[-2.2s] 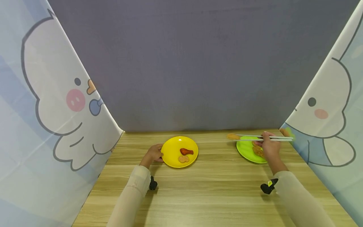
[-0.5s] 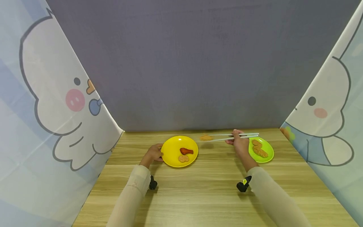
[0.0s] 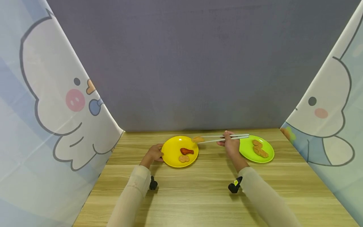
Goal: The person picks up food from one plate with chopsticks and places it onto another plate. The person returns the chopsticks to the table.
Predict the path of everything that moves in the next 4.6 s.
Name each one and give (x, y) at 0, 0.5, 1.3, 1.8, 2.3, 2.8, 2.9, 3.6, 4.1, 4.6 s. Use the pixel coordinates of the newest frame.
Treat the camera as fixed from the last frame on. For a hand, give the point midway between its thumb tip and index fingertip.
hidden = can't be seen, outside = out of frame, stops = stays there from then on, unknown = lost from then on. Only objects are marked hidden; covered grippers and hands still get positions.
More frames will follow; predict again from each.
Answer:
pair of pale chopsticks: (223, 138) (214, 139) (206, 142) (205, 143) (208, 142) (215, 140) (217, 140) (230, 139) (239, 138) (250, 138)
oblong fried chicken piece: (198, 139) (192, 141) (186, 143) stops
right hand: (226, 134) (218, 135) (208, 138) (207, 138) (209, 137) (217, 137) (219, 136) (234, 135) (243, 134) (254, 135)

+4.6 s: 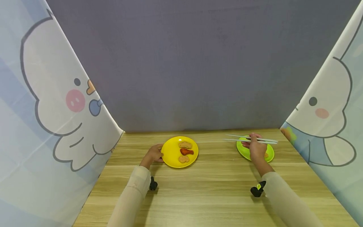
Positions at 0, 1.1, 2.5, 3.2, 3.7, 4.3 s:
pair of pale chopsticks: (250, 139) (278, 143) (282, 145) (276, 143) (266, 143) (255, 142)
small round chicken nugget: (258, 144) (258, 144) (255, 141) (248, 140) (239, 140) (229, 140)
right hand: (254, 135) (285, 139) (290, 141) (282, 140) (272, 140) (260, 138)

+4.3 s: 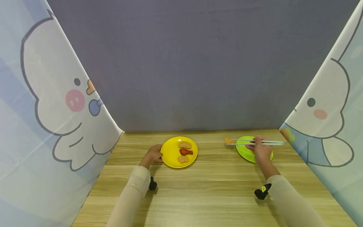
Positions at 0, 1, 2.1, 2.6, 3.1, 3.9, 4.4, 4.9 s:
pair of pale chopsticks: (254, 143) (235, 141) (213, 142) (202, 144) (197, 146) (195, 149) (196, 148) (203, 145)
small round chicken nugget: (228, 141) (212, 142) (191, 146) (181, 148) (175, 151) (174, 153) stops
right hand: (259, 139) (239, 138) (214, 139) (203, 140) (197, 142) (195, 144) (197, 143) (204, 142)

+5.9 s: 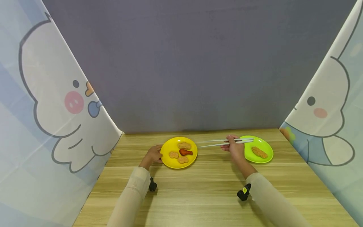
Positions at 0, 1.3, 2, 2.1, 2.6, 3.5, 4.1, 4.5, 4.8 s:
pair of pale chopsticks: (227, 143) (263, 143) (283, 147) (287, 149) (291, 154) (289, 154) (282, 149) (277, 147) (269, 145)
long fried chicken piece: (259, 153) (259, 153) (259, 153) (259, 153) (259, 153) (258, 151) (252, 147) (246, 144) (241, 143)
right hand: (230, 138) (267, 138) (289, 143) (292, 144) (296, 150) (294, 151) (288, 146) (281, 143) (274, 141)

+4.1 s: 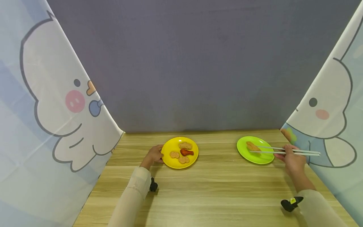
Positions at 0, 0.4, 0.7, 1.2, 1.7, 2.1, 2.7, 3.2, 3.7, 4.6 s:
pair of pale chopsticks: (284, 151) (279, 148) (271, 146) (259, 144) (249, 142) (239, 141) (225, 140) (215, 140) (205, 141) (193, 145)
long fried chicken piece: (254, 148) (248, 145) (243, 143) (232, 142) (224, 142) (215, 141) (202, 140) (192, 140) (184, 142) (174, 146)
right hand: (290, 147) (284, 144) (277, 142) (264, 139) (252, 138) (242, 136) (227, 135) (217, 136) (206, 137) (195, 140)

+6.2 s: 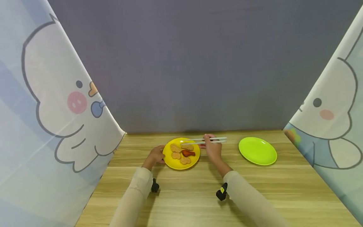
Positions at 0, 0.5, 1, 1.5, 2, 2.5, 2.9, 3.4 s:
pair of pale chopsticks: (204, 141) (215, 143) (221, 154) (218, 165) (215, 176) (215, 181) (216, 182) hidden
right hand: (204, 137) (213, 140) (213, 153) (211, 166) (213, 179) (214, 185) (215, 186) unknown

